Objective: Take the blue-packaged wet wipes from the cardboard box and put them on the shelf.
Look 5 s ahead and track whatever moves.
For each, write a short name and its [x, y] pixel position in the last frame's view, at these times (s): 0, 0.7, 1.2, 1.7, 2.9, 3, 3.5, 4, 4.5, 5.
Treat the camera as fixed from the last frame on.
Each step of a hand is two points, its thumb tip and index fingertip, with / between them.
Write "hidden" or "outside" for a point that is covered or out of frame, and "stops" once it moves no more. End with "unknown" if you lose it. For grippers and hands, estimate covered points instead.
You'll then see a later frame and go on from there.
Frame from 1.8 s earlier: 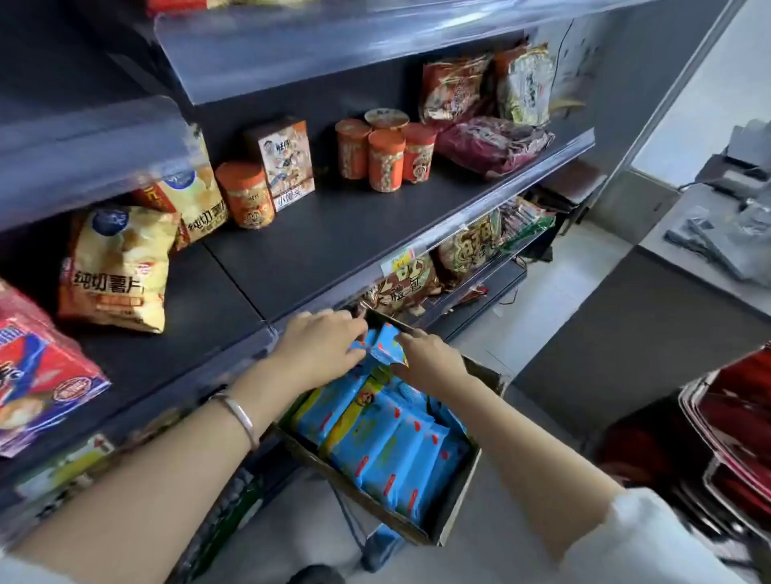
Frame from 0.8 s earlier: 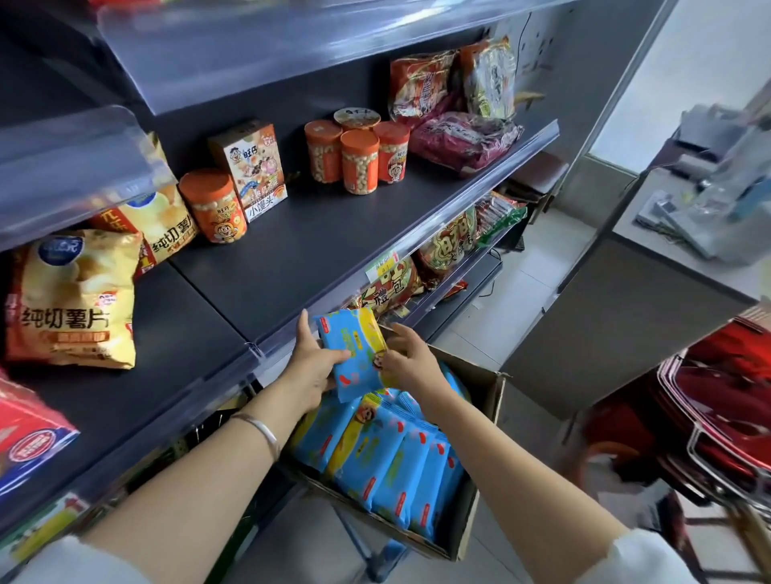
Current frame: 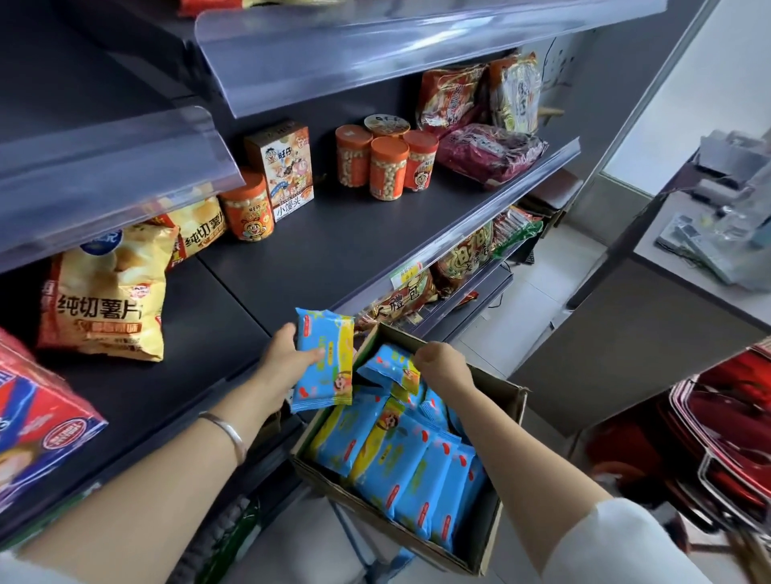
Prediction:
blue wet wipes pack: [323, 359] [315, 375] [311, 253] hidden hidden hidden hidden hidden hidden hidden
blue wet wipes pack: [393, 368] [394, 368] [420, 216] hidden outside outside outside outside stops
left hand: [322, 349]/[313, 341] [316, 363]/[307, 359] [294, 233]/[277, 205] unknown
right hand: [425, 363]/[423, 371] [396, 371]/[413, 370] [422, 252]/[426, 240] unknown

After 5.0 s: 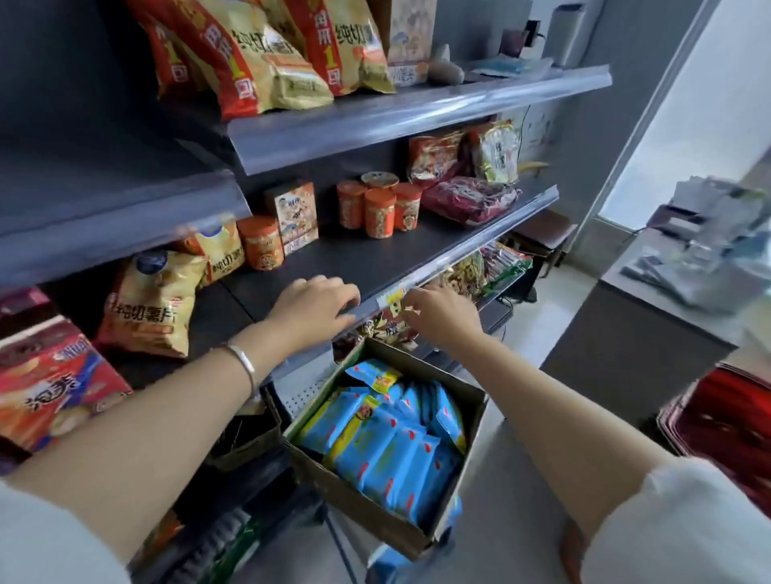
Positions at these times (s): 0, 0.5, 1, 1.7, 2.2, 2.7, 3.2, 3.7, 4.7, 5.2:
blue wet wipes pack: [330, 420] [330, 423] [335, 426] [334, 340] outside outside outside outside outside outside
blue wet wipes pack: [360, 437] [361, 439] [401, 399] [411, 323] outside outside outside outside outside outside
left hand: [357, 308]/[358, 297] [337, 397]/[347, 384] [345, 415]/[367, 389] [334, 326]/[327, 312] outside unknown
right hand: [403, 307]/[406, 301] [371, 434]/[393, 416] [416, 403]/[429, 383] [416, 311]/[421, 307] [33, 106]/[78, 140] outside outside outside outside outside

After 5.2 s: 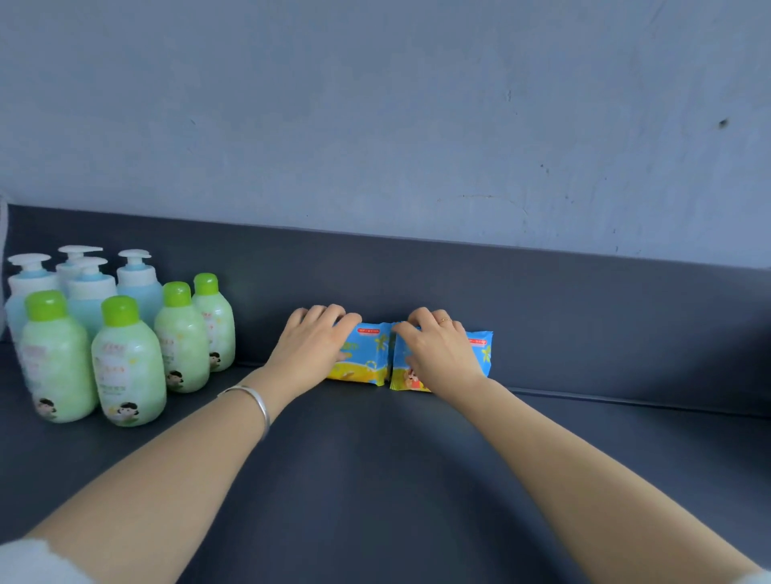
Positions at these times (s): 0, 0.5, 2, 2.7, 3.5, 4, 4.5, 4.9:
blue wet wipes pack: [345, 353] [332, 339] stops
blue wet wipes pack: hidden hidden outside outside outside outside [517, 371] [341, 354]
blue wet wipes pack: hidden hidden hidden hidden hidden hidden outside [467, 374]
left hand: [348, 350]/[358, 312] [449, 369]/[452, 353] outside outside outside outside [581, 411]/[591, 338] [333, 346]/[357, 320]
right hand: [415, 345]/[396, 317] [492, 374]/[490, 352] outside outside unknown

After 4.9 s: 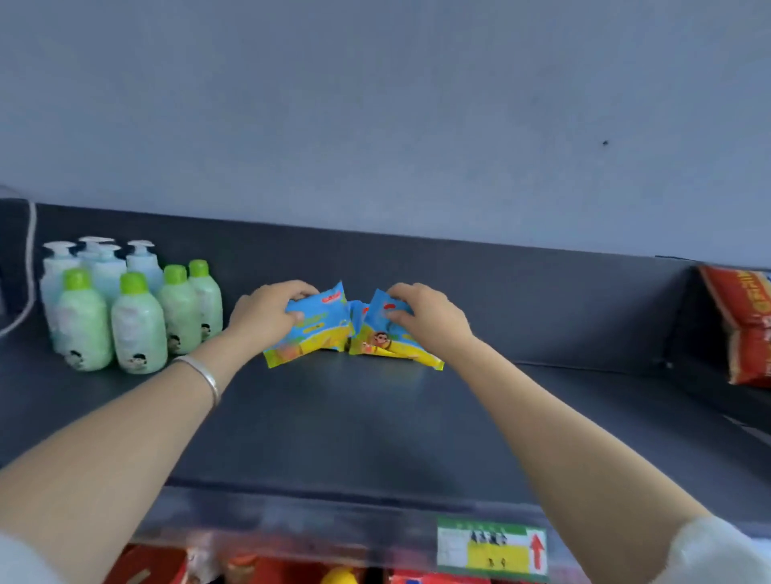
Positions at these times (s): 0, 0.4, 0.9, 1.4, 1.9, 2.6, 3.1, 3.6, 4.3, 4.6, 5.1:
blue wet wipes pack: [310, 325] [309, 329] [299, 325] [300, 365] stops
blue wet wipes pack: outside outside outside outside outside outside outside outside outside [748, 432] [314, 348]
blue wet wipes pack: outside outside outside outside outside outside outside outside outside outside [452, 362]
left hand: [297, 311]/[317, 292] [292, 312]/[316, 299] [331, 310]/[353, 288] [422, 353]/[431, 338] [730, 466]/[734, 452] outside outside outside outside [700, 412]/[710, 385] [298, 337]/[308, 317]
right hand: [387, 304]/[386, 293] [361, 318]/[361, 305] [389, 317]/[383, 294] [478, 362]/[474, 342] outside outside outside outside outside outside [433, 333]/[423, 313]

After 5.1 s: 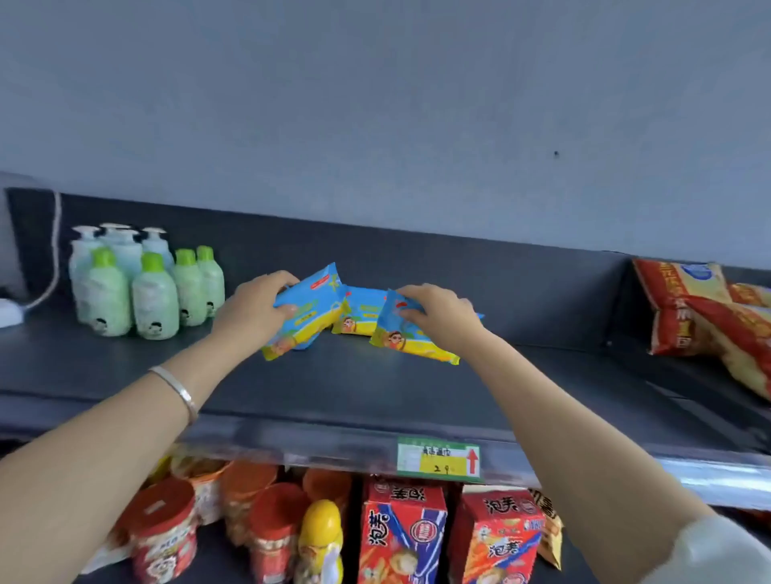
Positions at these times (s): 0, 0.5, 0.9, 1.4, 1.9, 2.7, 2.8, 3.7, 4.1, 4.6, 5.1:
blue wet wipes pack: [304, 342] [304, 342] [304, 342] [271, 331] [298, 306] [302, 300] [303, 298] [293, 287] [293, 287] hidden hidden
blue wet wipes pack: [305, 312] [279, 300] [273, 299] [233, 288] [232, 296] [271, 306] [277, 305] [273, 300] [283, 307] hidden hidden
blue wet wipes pack: [417, 328] [370, 319] [365, 322] [371, 324] [371, 324] [371, 324] [371, 324] [350, 306] [361, 320] stops
left hand: [292, 304]/[300, 288] [262, 290]/[273, 280] [256, 291]/[265, 280] [220, 282]/[226, 270] [224, 294]/[234, 283] [279, 297]/[283, 289] [285, 293]/[290, 285] [296, 323]/[318, 283] [445, 337]/[449, 326] outside outside
right hand: [401, 302]/[395, 288] [353, 299]/[353, 292] [345, 300]/[338, 279] [282, 333]/[292, 328] [316, 295]/[306, 287] [312, 286]/[306, 285] [314, 281]/[310, 278] [357, 319]/[365, 290] [463, 352]/[471, 333] outside outside

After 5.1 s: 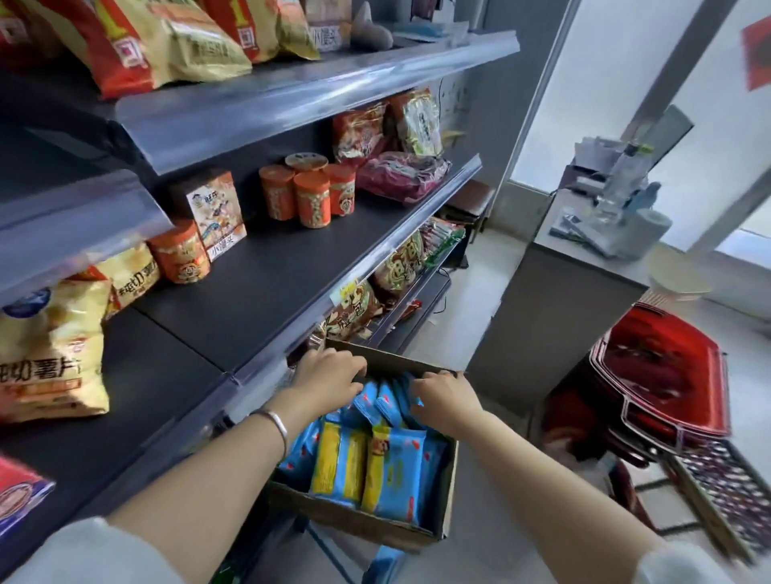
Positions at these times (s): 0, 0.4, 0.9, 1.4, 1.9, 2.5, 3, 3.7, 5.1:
blue wet wipes pack: [393, 472] [392, 473] [381, 421] [364, 401] [340, 429] [332, 429] [224, 290] hidden hidden
blue wet wipes pack: hidden hidden [392, 477] [392, 477] [397, 479] [390, 470] [322, 314] hidden hidden
left hand: [362, 376]/[364, 367] [355, 421]/[356, 409] [375, 438]/[383, 418] [352, 388]/[352, 361] [346, 418]/[332, 414] [329, 417]/[317, 409] [222, 280]/[202, 262] unknown
right hand: [411, 402]/[414, 394] [399, 454]/[402, 426] [381, 432]/[379, 409] [376, 406]/[378, 395] [409, 447]/[424, 445] [404, 462]/[407, 445] [340, 304]/[338, 293] unknown

